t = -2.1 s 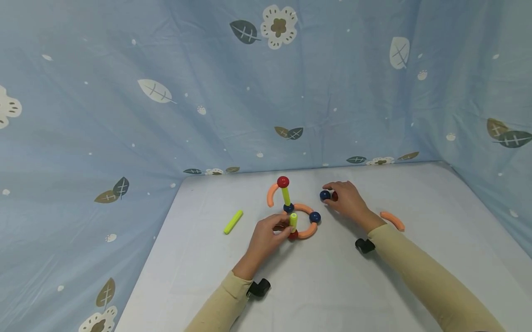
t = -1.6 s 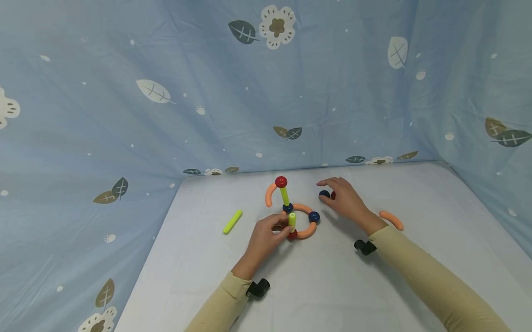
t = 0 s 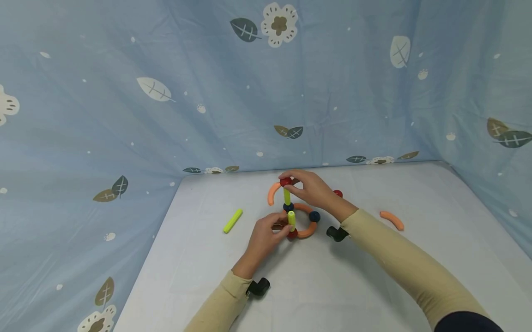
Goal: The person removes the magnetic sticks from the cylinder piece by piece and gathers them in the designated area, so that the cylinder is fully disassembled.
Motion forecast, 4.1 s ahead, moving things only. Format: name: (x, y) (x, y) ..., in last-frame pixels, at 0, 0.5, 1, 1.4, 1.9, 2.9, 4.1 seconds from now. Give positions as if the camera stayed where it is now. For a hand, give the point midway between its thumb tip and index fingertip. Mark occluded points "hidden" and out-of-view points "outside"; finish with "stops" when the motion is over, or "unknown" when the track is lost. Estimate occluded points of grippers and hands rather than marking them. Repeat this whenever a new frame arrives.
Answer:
right hand: (280, 185) (283, 185) (283, 184) (282, 184) (286, 184) (299, 217) (293, 235)

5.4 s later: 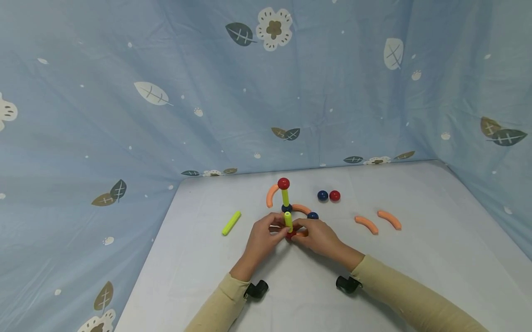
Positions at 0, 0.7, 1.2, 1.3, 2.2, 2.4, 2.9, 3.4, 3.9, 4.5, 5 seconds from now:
straight yellow-green magnetic stick: (288, 221) (289, 223) (285, 223) (281, 223) (243, 220) (233, 219) (216, 220) (214, 226) stops
left hand: (287, 227) (286, 227) (283, 228) (278, 229) (241, 227) (229, 225) (211, 224) stops

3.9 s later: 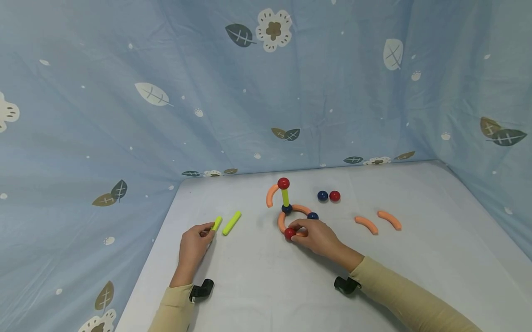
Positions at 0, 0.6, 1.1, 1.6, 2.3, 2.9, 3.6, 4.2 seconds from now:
left hand: (209, 230) (209, 230) (210, 227) (218, 222) (244, 216) (258, 204) (265, 192) (269, 191)
right hand: (288, 237) (289, 237) (289, 237) (290, 236) (297, 220) (292, 204) (285, 187) (280, 187)

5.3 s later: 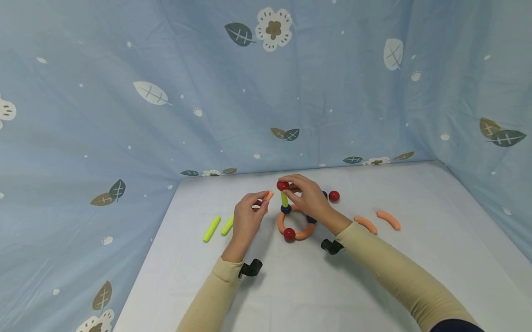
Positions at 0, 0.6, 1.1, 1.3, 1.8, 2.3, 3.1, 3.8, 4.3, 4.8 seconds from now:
curved orange magnetic stick: (266, 200) (251, 220) (242, 229) stops
left hand: (267, 198) (252, 219) (245, 226) (244, 228) (243, 229) (242, 226) (260, 214) (277, 201) (282, 196) (283, 195)

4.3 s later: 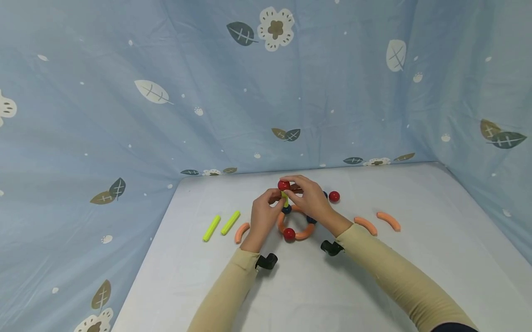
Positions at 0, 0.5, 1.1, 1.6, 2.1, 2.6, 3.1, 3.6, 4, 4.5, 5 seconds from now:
red magnetic ball: (283, 185) (284, 185) (301, 187) (308, 191) (309, 192) (310, 193) stops
right hand: (281, 187) (282, 186) (299, 189) (306, 193) (307, 193) (308, 192) (309, 193) (309, 193) (304, 199) (292, 207) (288, 209)

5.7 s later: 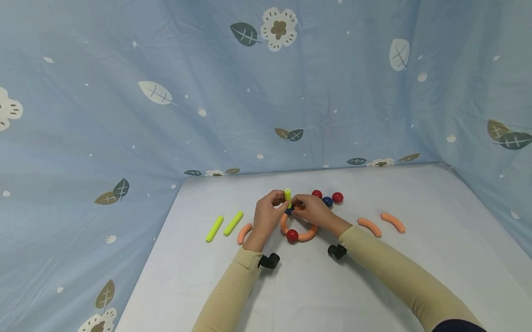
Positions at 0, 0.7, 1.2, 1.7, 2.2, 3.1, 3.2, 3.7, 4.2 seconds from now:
straight yellow-green magnetic stick: (288, 198) (288, 198) (289, 199) (283, 198) (272, 198) (262, 209) stops
left hand: (287, 199) (288, 203) (288, 203) (282, 202) (270, 202) (257, 211) stops

